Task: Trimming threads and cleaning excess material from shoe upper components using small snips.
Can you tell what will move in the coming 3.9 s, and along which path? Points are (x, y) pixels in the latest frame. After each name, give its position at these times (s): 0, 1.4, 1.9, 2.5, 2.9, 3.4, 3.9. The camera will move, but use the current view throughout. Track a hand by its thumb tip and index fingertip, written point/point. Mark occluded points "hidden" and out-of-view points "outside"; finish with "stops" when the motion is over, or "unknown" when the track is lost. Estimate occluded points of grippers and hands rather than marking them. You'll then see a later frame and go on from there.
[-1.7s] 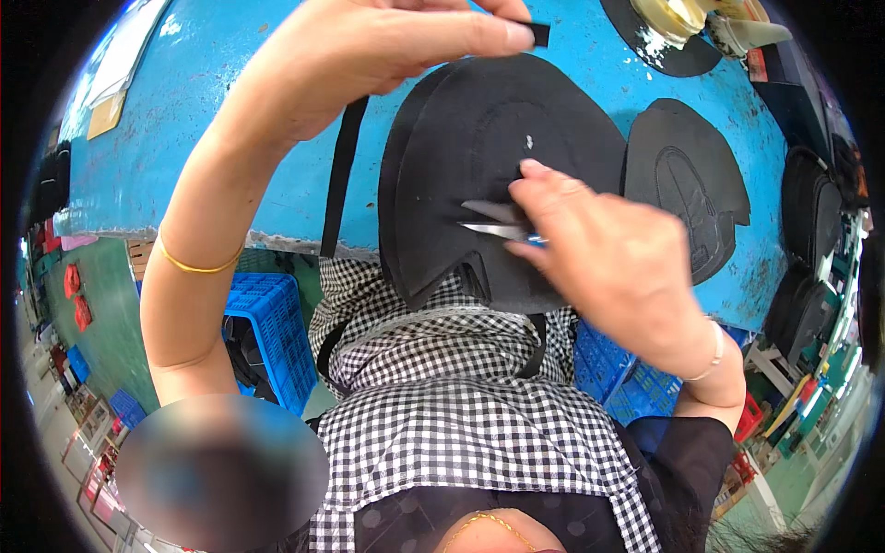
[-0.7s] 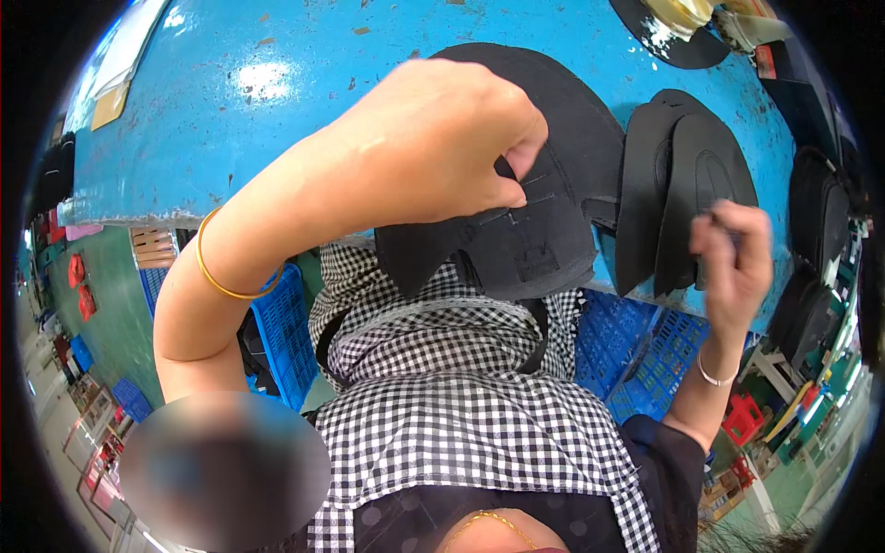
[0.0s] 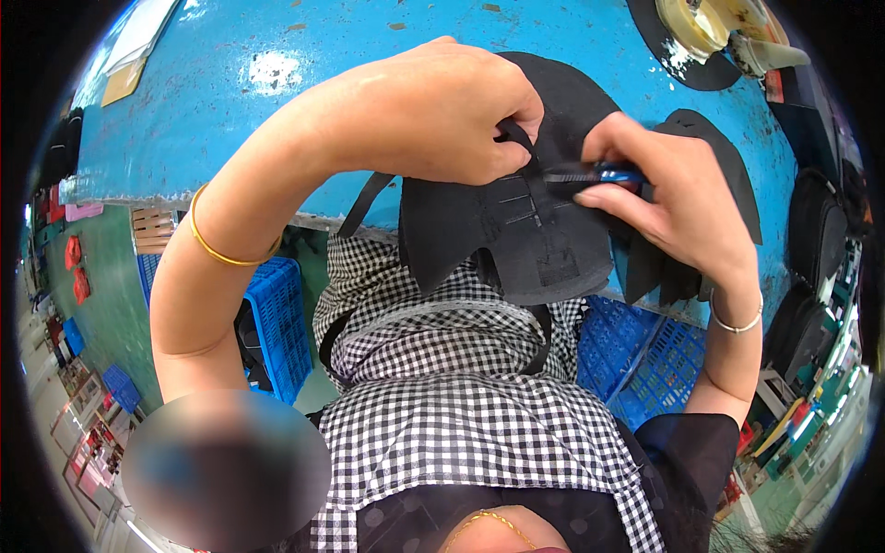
blue-handled thread snips: (597, 176) hidden (780, 272) (597, 226) (609, 177) (518, 228) hidden
long black ribbon strip: (373, 191) (337, 115) (361, 203) (391, 170) (394, 169) (398, 141) (393, 142)
black shoe upper: (523, 191) (684, 144) (716, 195) stops
black shoe upper: hidden (539, 191) (539, 191) (539, 191) (539, 191) (539, 191) (772, 203)
left hand: (505, 145)/(511, 123) outside/(491, 4) (544, 199)/(539, 183) (527, 160)/(525, 138) (523, 144)/(517, 132) (581, 41)/(576, 49) (596, 86)/(587, 80)
right hand: (589, 181)/(603, 158) (705, 194)/(694, 161) (776, 269)/(772, 249) (594, 238)/(602, 225) (596, 195)/(618, 171) (545, 229)/(549, 191) (775, 270)/(771, 226)

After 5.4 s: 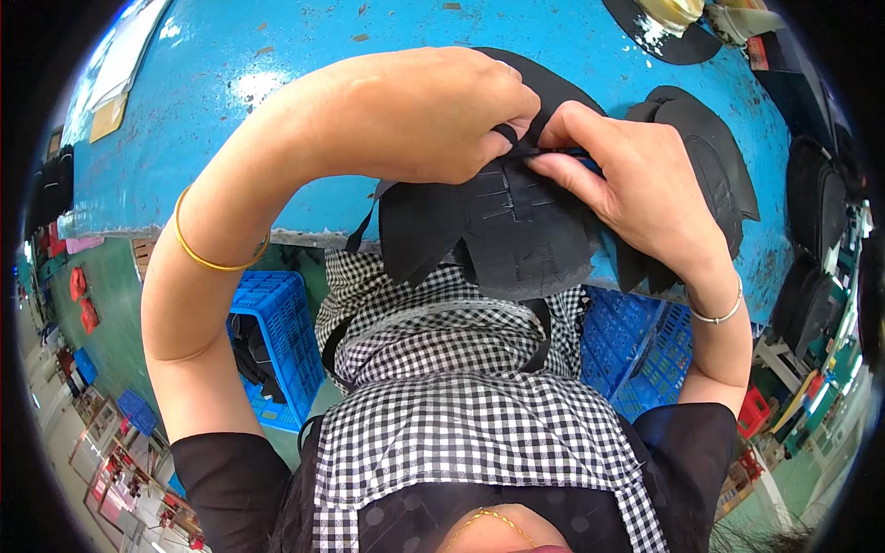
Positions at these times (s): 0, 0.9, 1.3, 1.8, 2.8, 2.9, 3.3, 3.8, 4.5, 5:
blue-handled thread snips: (564, 156) (724, 203) (769, 226) (674, 165) (652, 162) (615, 181) (569, 217) (574, 158) (468, 219) (554, 217)
long black ribbon strip: (368, 214) (421, 179) (429, 183) (397, 193) (335, 213) (335, 214) (325, 235) (356, 182) (330, 118) (347, 181)
black shoe upper: (509, 187) (727, 151) (732, 191) (732, 191) (732, 191) (732, 191) (732, 191) (732, 191) (732, 191) hidden
black shoe upper: hidden (523, 157) (523, 157) (523, 157) (523, 157) (523, 157) (523, 157) (523, 157) (523, 157) (746, 201)
left hand: (490, 140)/(496, 119) (461, 189)/(465, 186) (466, 193)/(470, 182) (483, 179)/(492, 178) (502, 167)/(500, 156) (503, 168)/(502, 153) (500, 156)/(493, 129) (483, 118)/(478, 106) outside (524, 154)/(517, 144)
right hand: (543, 165)/(564, 139) (769, 217)/(751, 167) (754, 215)/(750, 189) (677, 171)/(675, 144) (637, 165)/(636, 154) (601, 194)/(611, 178) (579, 214)/(581, 199) (568, 167)/(570, 144) (507, 207)/(512, 195) (780, 255)/(772, 218)

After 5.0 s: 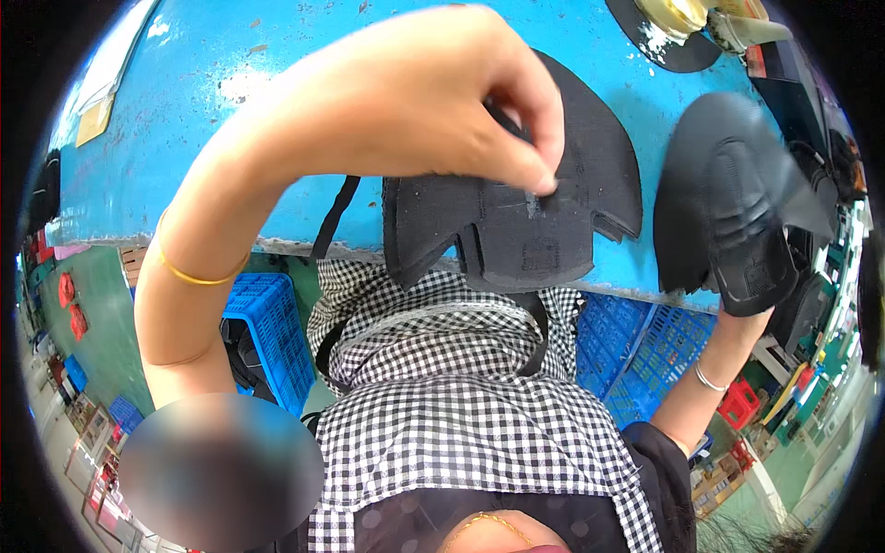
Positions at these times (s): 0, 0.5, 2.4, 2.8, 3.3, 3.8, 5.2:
blue-handled thread snips: (550, 223) (624, 224) (513, 192) (780, 246) (564, 231) (589, 174) hidden
long black ribbon strip: (343, 196) (345, 226) (360, 126) (352, 208) (361, 205) (364, 214) (324, 194)
black shoe upper: (736, 200) (689, 182) (689, 182) hidden hidden hidden hidden
black shoe upper: (526, 196) (526, 196) (533, 158) (691, 185) (691, 185) (691, 185) hidden
black shoe upper: hidden hidden hidden (519, 193) (519, 193) (519, 193) (680, 143)
left hand: (525, 167)/(517, 154) (513, 189)/(502, 171) (549, 9)/(539, 11) (525, 197)/(515, 179) (504, 147)/(502, 122) (511, 131)/(492, 128) (505, 127)/(506, 116)
right hand: (769, 253)/(761, 216) (616, 227)/(619, 214) (519, 201)/(527, 162) (776, 246)/(772, 225) (575, 230)/(589, 222) (593, 190)/(606, 170) (718, 212)/(717, 179)

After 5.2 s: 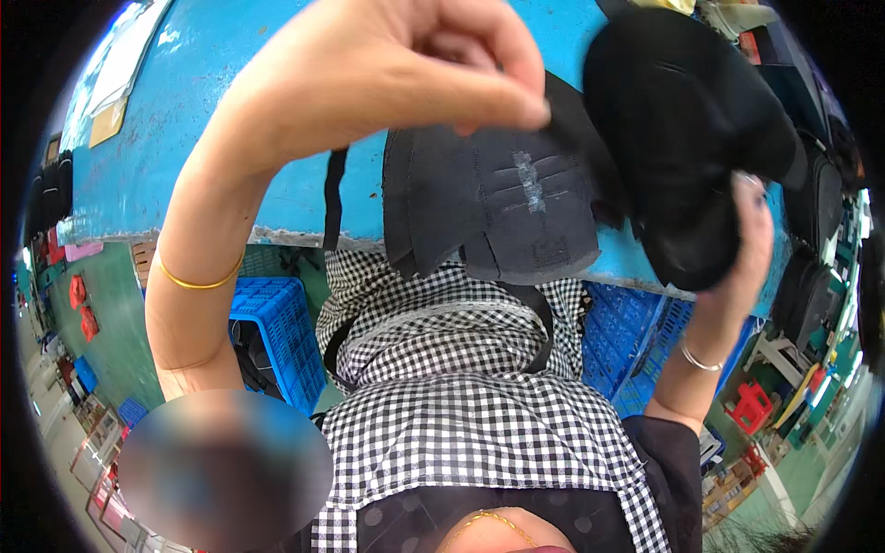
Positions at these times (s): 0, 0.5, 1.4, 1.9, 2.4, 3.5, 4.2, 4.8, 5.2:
blue-handled thread snips: hidden (704, 216) (585, 156) (511, 220) hidden (546, 221) (552, 170) (474, 231) (627, 167)
long black ribbon strip: (335, 173) (353, 218) (371, 191) (359, 132) (338, 184) (337, 234) (370, 193) (346, 151) (316, 175)
black shoe upper: (684, 138) (682, 168) (682, 168) (682, 168) hidden hidden hidden hidden hidden
black shoe upper: (512, 180) (512, 180) (512, 180) (512, 180) (732, 155) (675, 155) stops
black shoe upper: hidden hidden hidden hidden (504, 177) (504, 177) (504, 177) (504, 177) (547, 157)
left hand: (504, 112)/(506, 104) (520, 176)/(516, 162) (501, 138)/(503, 123) (487, 10)/(500, 23) (510, 101)/(508, 104) (490, 184)/(486, 162) (491, 124)/(483, 121) (460, 33)/(471, 46) (468, 46)/(458, 48)
right hand: (725, 207)/(722, 174) (682, 215)/(681, 194) (582, 170)/(600, 146) (544, 221)/(530, 185) (784, 211)/(768, 177) (559, 225)/(566, 213) (549, 179)/(572, 157) (509, 243)/(501, 205) (583, 170)/(578, 157)

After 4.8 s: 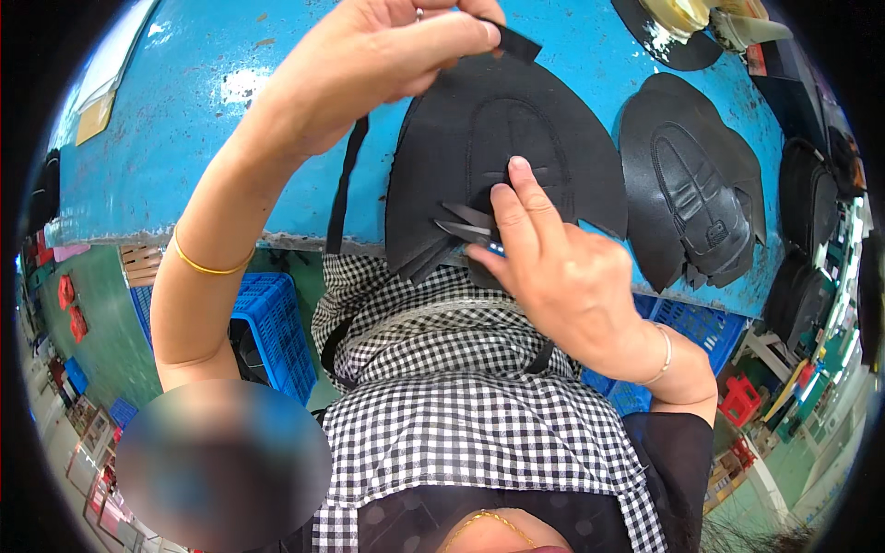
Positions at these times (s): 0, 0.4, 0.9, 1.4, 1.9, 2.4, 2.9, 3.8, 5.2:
blue-handled thread snips: (478, 231) (634, 170) (765, 224) (551, 230) (552, 159) (451, 211) (781, 213) (551, 209) hidden
long black ribbon strip: (353, 149) (323, 177) (342, 210) (371, 193) (371, 192) (332, 132) (340, 214) (361, 210) (335, 214)
black shoe upper: (505, 159) (558, 157) (681, 187) (681, 187) (681, 187) (681, 187) hidden hidden hidden
black shoe upper: hidden (501, 185) (501, 185) (501, 185) (501, 185) (501, 185) (707, 182) (689, 158) hidden
black shoe upper: hidden hidden hidden hidden hidden hidden (519, 198) (519, 198) (720, 156)
left hand: (480, 30)/(489, 43) (492, 44)/(479, 46) (500, 187)/(496, 172) (494, 148)/(484, 127) (494, 129)/(488, 125) outside (510, 188)/(500, 167) (479, 150)/(472, 130) (512, 145)/(505, 129)
right hand: (513, 243)/(507, 205) (590, 172)/(584, 158) (749, 223)/(747, 202) (561, 229)/(570, 218) (544, 175)/(573, 151) (491, 209)/(495, 185) (780, 234)/(774, 209) (562, 209)/(565, 198) (761, 211)/(750, 176)

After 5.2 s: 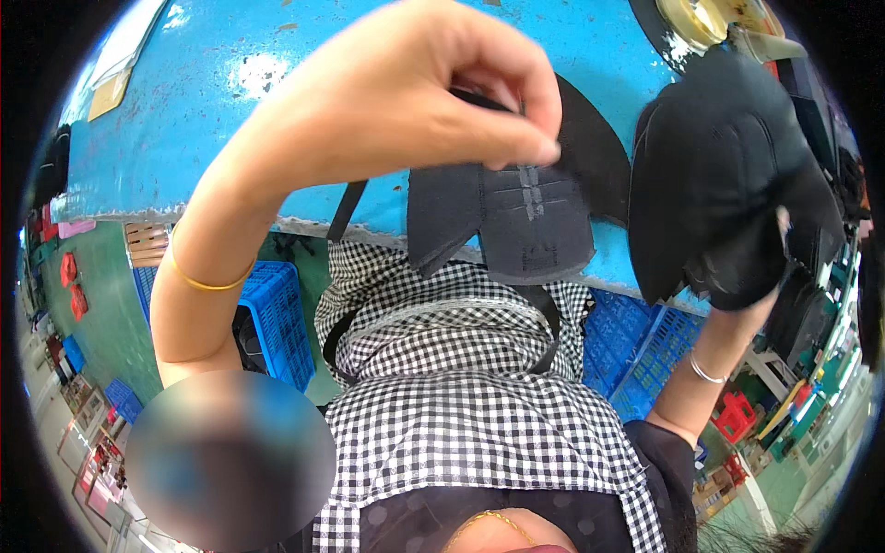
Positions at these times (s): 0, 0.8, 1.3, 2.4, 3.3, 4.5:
blue-handled thread snips: hidden (570, 229) (572, 163) (788, 227) (562, 184) (673, 137)
long black ribbon strip: (351, 200) (387, 199) (393, 195) (351, 203) (380, 203) (320, 174)
black shoe upper: (733, 173) (704, 174) (704, 174) hidden hidden hidden
black shoe upper: (523, 187) (523, 187) (523, 187) (720, 198) (704, 174) (704, 174)
black shoe upper: hidden hidden hidden (535, 195) (535, 195) (602, 114)
left hand: (534, 145)/(528, 129) (502, 153)/(500, 132) (499, 139)/(498, 137) (530, 181)/(519, 162) (505, 142)/(497, 127) (482, 46)/(478, 48)
right hand: (770, 230)/(761, 195) (582, 222)/(589, 211) (563, 175)/(579, 150) (782, 247)/(783, 224) (576, 188)/(581, 176) (638, 158)/(632, 134)

